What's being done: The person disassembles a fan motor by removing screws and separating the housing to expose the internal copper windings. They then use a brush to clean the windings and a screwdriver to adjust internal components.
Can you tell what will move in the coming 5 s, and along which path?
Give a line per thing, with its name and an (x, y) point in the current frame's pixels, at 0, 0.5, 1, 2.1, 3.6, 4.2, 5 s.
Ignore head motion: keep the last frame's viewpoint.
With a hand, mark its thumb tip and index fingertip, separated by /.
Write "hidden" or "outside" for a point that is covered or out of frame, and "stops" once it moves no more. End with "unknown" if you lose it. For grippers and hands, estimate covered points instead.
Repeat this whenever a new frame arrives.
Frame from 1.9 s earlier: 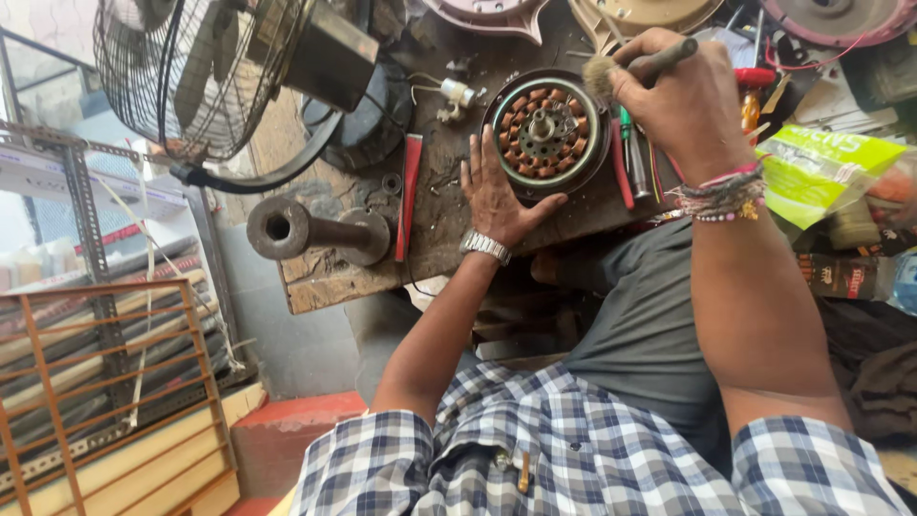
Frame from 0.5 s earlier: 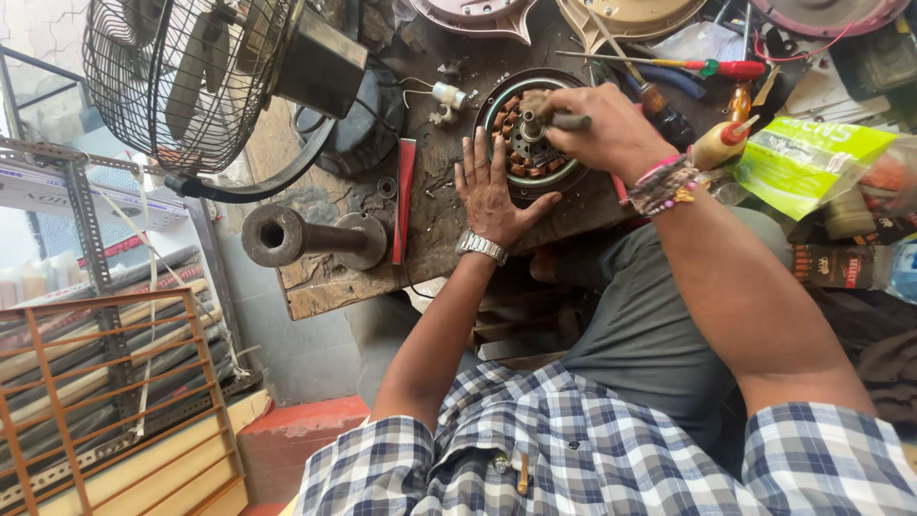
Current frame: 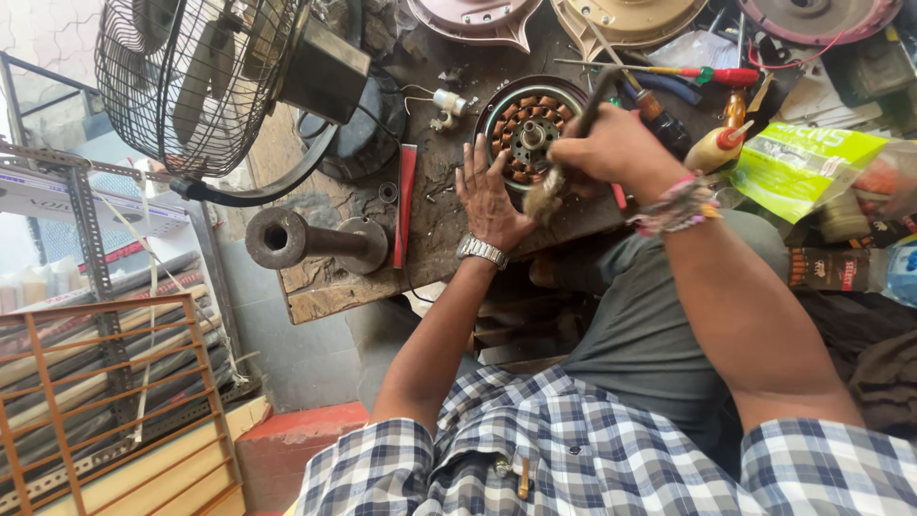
cleaning brush with dark handle: (576, 140) (609, 94) (604, 87) (577, 140) (574, 144) (603, 119) (543, 182)
right hand: (560, 138)/(566, 140) (580, 94)/(593, 85) (568, 105)/(571, 112) (560, 132)/(564, 137) (559, 141)/(555, 139) (573, 129)/(580, 120) (537, 177)/(537, 168)

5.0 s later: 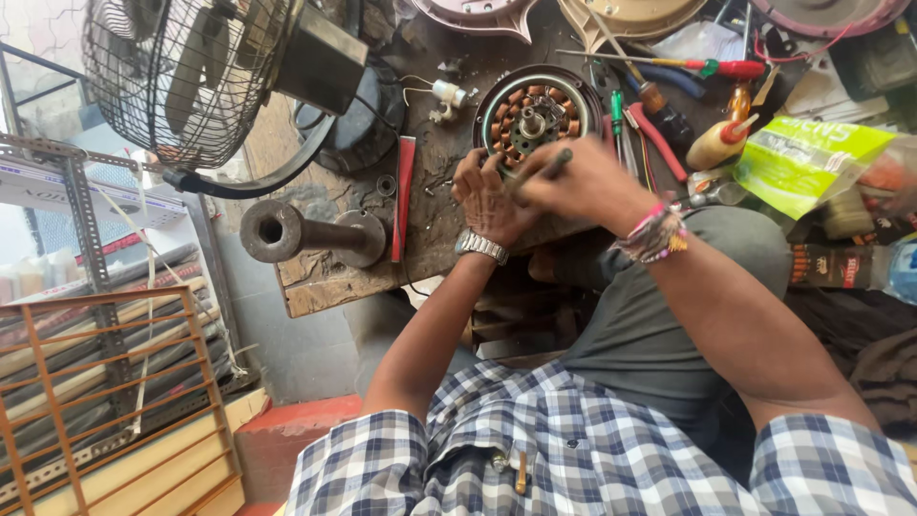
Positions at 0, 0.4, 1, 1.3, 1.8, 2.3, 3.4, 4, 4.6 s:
cleaning brush with dark handle: (539, 175) (531, 180) hidden hidden hidden (702, 12) stops
greenish metal rotor ring: (536, 126) (536, 126) (536, 126) (536, 126) (536, 126) (536, 125) (528, 139) stops
left hand: (550, 192)/(495, 145) (546, 194)/(501, 145) (537, 183)/(498, 148) (545, 116)/(521, 99) (540, 102)/(522, 107) (545, 106)/(518, 113) (531, 113)/(510, 110) (540, 119)/(518, 124) (543, 119)/(524, 125)
right hand: (532, 170)/(532, 162) (523, 182)/(513, 175) outside/(622, 2) (612, 0)/outside (599, 12)/(591, 7) (584, 96)/(597, 89) (617, 104)/(630, 107) (614, 100)/(628, 103) (615, 104)/(627, 95)

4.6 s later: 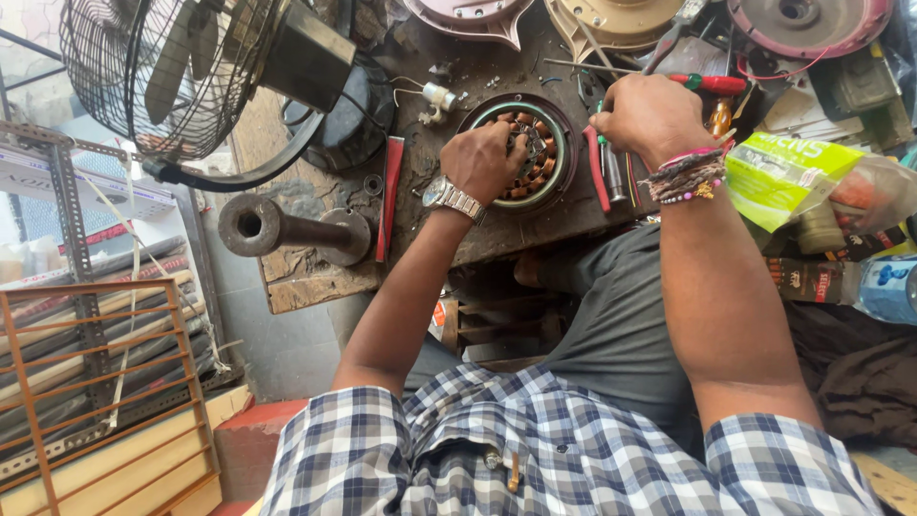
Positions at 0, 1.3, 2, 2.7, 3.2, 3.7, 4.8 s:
greenish metal rotor ring: (516, 153) (508, 158) (510, 156) (507, 98) (621, 14) (624, 36) (621, 37)
left hand: (525, 136)/(506, 140) (489, 188)/(457, 172) (475, 173)/(464, 170) (477, 105)/(445, 95) (491, 84)/(425, 32) (512, 157)/(501, 118) (511, 144)/(493, 133)
right hand: (595, 125)/(608, 117) (530, 110)/(542, 108) (539, 120)/(555, 120) (551, 67)/(559, 74) (672, 21)/outside (673, 15)/(694, 19) (591, 60)/(598, 51)

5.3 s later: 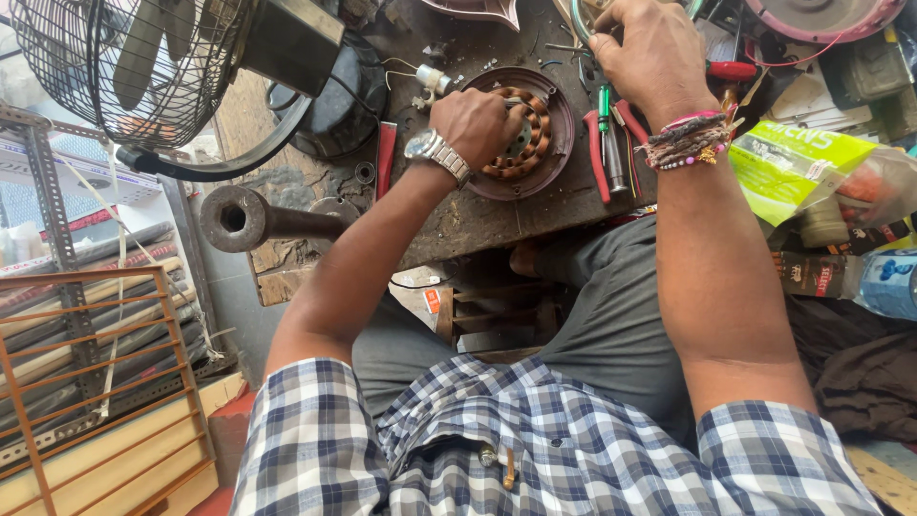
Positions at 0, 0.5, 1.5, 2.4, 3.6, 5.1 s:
copper-wound fan stator in maroon housing: (516, 132) (480, 55) (527, 56) (523, 139) stops
left hand: (517, 106)/(485, 132) (425, 50)/(442, 52) (466, 23)/(470, 61) (478, 83)/(468, 85) (534, 160)/(502, 121) (510, 130)/(511, 112)
right hand: (595, 39)/(600, 27) outside unknown

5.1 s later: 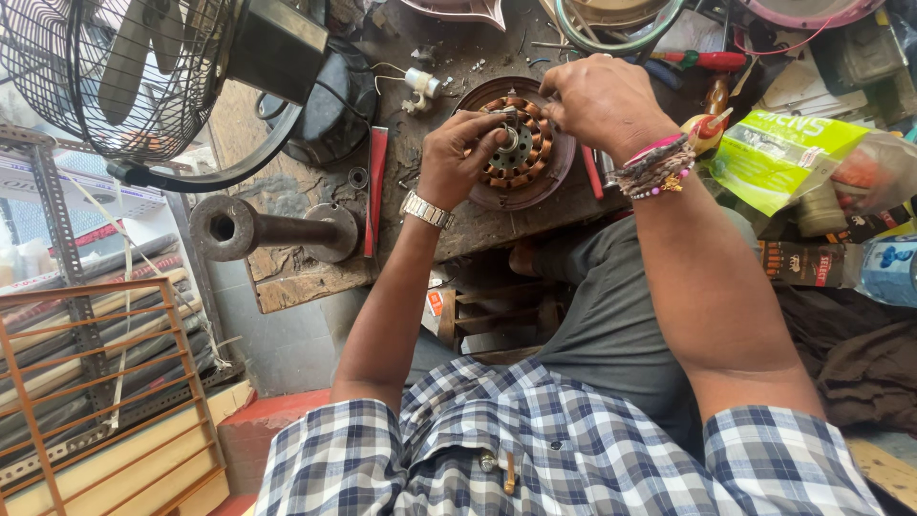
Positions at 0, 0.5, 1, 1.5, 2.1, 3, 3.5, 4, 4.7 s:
copper-wound fan stator in maroon housing: (514, 142) (511, 140) (510, 139) (504, 141) (504, 118) (508, 115) (508, 120) stops
green and black screwdriver: (608, 168) (608, 168) (585, 164) (564, 161) hidden hidden (555, 69) (525, 60) (541, 75)
left hand: (501, 133)/(501, 116) (505, 128)/(499, 119) (516, 170)/(489, 108) (530, 191)/(487, 100) (535, 153)/(486, 84) (524, 146)/(486, 83) (537, 162)/(491, 83) (529, 176)/(504, 78) (506, 140)/(487, 114)
right hand: (548, 114)/(547, 93) (617, 85)/(624, 74) (590, 102)/(599, 85) (583, 132)/(611, 116) (525, 116)/(529, 104) (516, 113)/(521, 109) (529, 97)/(519, 94) (517, 115)/(519, 113) (526, 121)/(519, 117)

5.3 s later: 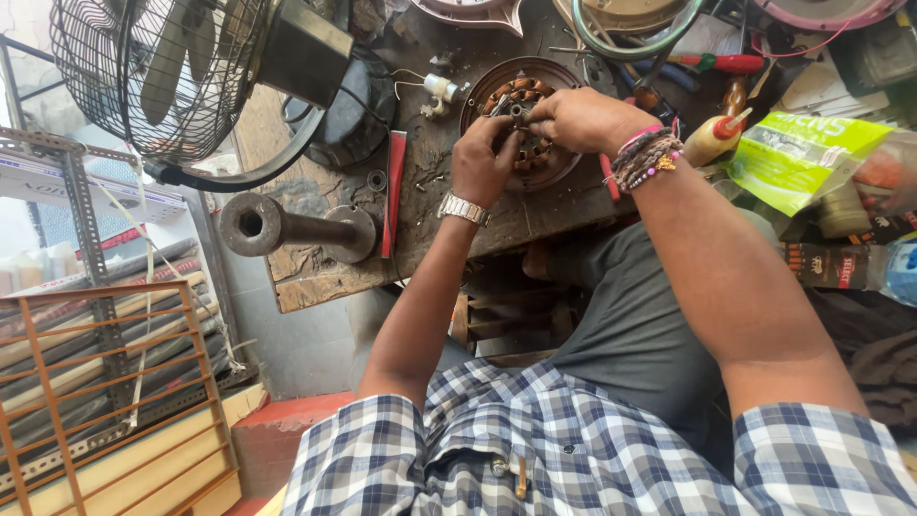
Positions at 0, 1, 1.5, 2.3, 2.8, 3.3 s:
right hand: (537, 132)/(527, 123) (558, 118)/(559, 107) stops

